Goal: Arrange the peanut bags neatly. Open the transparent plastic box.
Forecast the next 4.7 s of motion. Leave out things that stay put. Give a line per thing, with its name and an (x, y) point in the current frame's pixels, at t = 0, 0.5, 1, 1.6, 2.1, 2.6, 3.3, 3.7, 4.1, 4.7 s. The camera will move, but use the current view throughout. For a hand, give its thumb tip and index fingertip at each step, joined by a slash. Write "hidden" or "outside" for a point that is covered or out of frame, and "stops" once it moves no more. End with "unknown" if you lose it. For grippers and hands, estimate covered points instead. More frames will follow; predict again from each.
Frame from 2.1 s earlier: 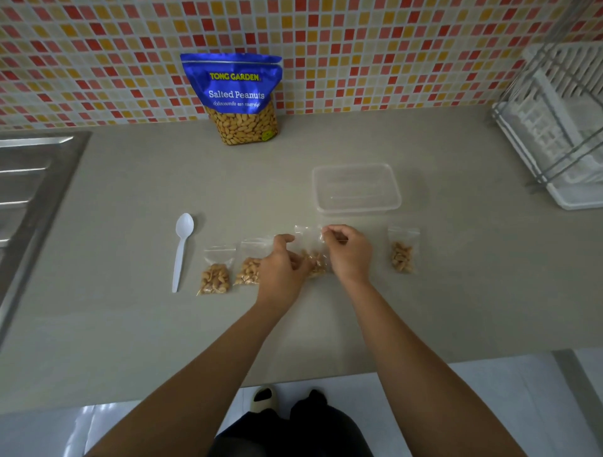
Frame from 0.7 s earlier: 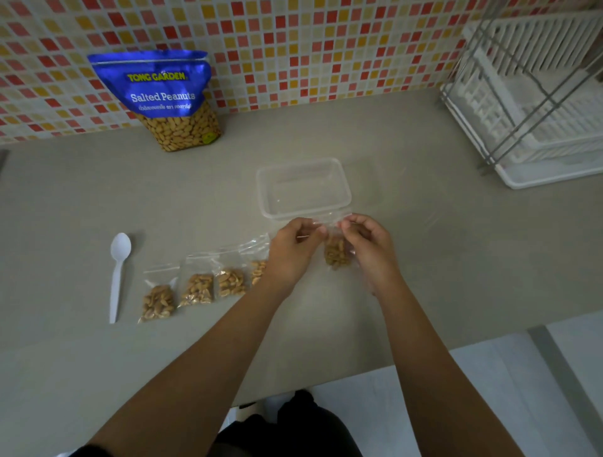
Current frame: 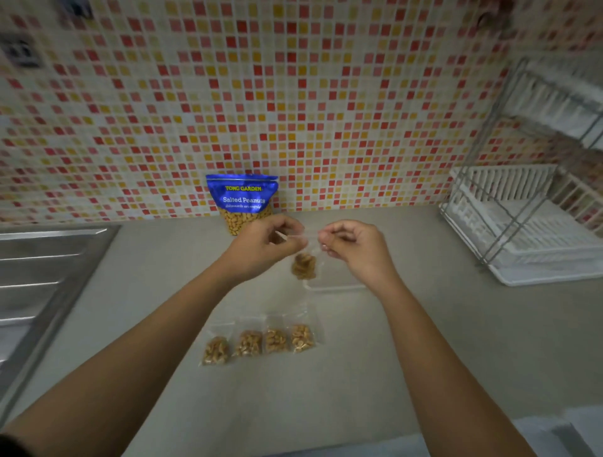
small clear bag of peanuts: (304, 260) (300, 262) (314, 277) (326, 291) (329, 331) stops
transparent plastic box: (332, 275) (332, 275) (332, 275) (332, 275) (332, 275) (332, 275) (300, 269) (258, 277) (252, 270) (256, 273)
transparent plastic lid: (332, 271) (332, 271) (332, 271) (332, 271) (332, 271) (332, 271) (300, 266) (259, 275) (255, 269) (296, 252)
left hand: (304, 240)/(303, 235) (307, 236)/(303, 233) (306, 246)/(303, 248) (320, 302)/(319, 283) (318, 330)/(314, 321) (311, 313)/(311, 315) (273, 279)/(270, 281) (228, 289)/(228, 294) (222, 266)/(213, 260) (264, 221)/(268, 222)
right hand: (319, 236)/(321, 233) (312, 239)/(310, 238) (331, 249)/(327, 256) (340, 266)/(339, 268) (335, 318)/(342, 309) (358, 291)/(360, 297) (323, 274)/(329, 263) (282, 285)/(292, 273) (279, 266)/(294, 259) (319, 265)/(319, 248)

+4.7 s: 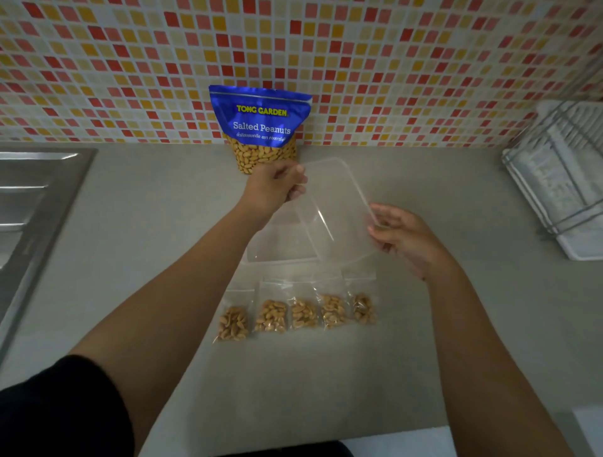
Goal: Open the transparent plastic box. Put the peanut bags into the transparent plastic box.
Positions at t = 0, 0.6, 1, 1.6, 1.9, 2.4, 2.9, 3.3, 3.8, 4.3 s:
small clear bag of peanuts: (234, 318) (234, 318) (234, 318) (234, 318) (234, 318) (234, 318) (234, 318) (237, 312) (231, 298) (265, 245)
small clear bag of peanuts: (332, 304) (332, 304) (332, 304) (332, 304) (332, 304) (332, 304) (332, 304) (333, 306) (337, 297) (290, 242)
small clear bag of peanuts: (362, 302) (362, 302) (362, 302) (359, 261) (321, 228) (308, 243) stops
transparent plastic lid: (335, 210) (370, 221) stops
left hand: (299, 167)/(304, 168) (247, 242)/(235, 231) (244, 243)/(236, 233) (243, 247)/(238, 234) (241, 245)/(237, 224) (243, 247)/(234, 219) (234, 247)/(228, 244) (233, 313)/(228, 300) (224, 291)/(224, 277) (255, 235)/(256, 230)
right hand: (367, 231)/(366, 207) (389, 239)/(395, 231) (391, 239)/(399, 235) (370, 244)/(377, 245) (322, 217)/(320, 209) (307, 238)/(309, 222) (333, 260)/(331, 255) (329, 314)/(325, 304) (340, 299)/(333, 285) (294, 246)/(294, 228)

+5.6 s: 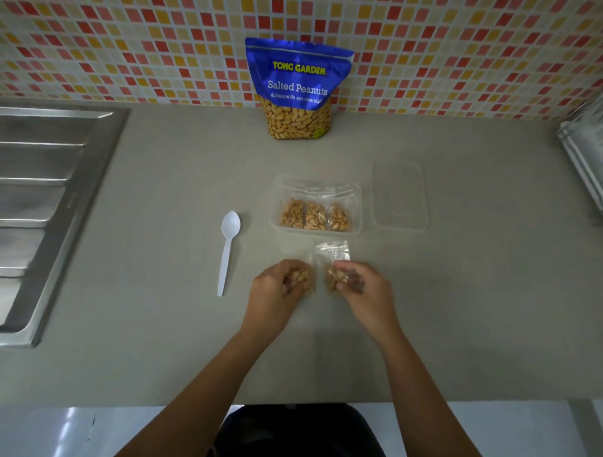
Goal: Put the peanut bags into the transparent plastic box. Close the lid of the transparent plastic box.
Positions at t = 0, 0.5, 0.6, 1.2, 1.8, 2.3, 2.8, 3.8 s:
small clear bag of peanuts: (301, 276) (310, 212) (311, 212) (309, 216) hidden hidden hidden hidden
small clear bag of peanuts: (336, 271) (333, 211) (333, 211) (331, 214) hidden hidden hidden hidden
transparent plastic box: (317, 206) (317, 206) (317, 206) (317, 206) (317, 206) (317, 206) (317, 206) (311, 218)
transparent plastic lid: (399, 195) (399, 195) (399, 195) (399, 195) (400, 194) (395, 195) (355, 179) (310, 216)
left hand: (304, 284)/(303, 265) (299, 210)/(298, 193) (298, 215)/(299, 197) (296, 237)/(294, 229) (376, 173)/(367, 162) (387, 161)/(386, 151) (311, 157)/(312, 152) (262, 206)/(260, 196)
right hand: (340, 285)/(333, 264) (343, 219)/(337, 203) (344, 218)/(338, 205) (337, 219)/(336, 205) (398, 218)/(434, 202) (401, 223)/(437, 203) (401, 174)/(410, 165) (354, 212)/(362, 188)

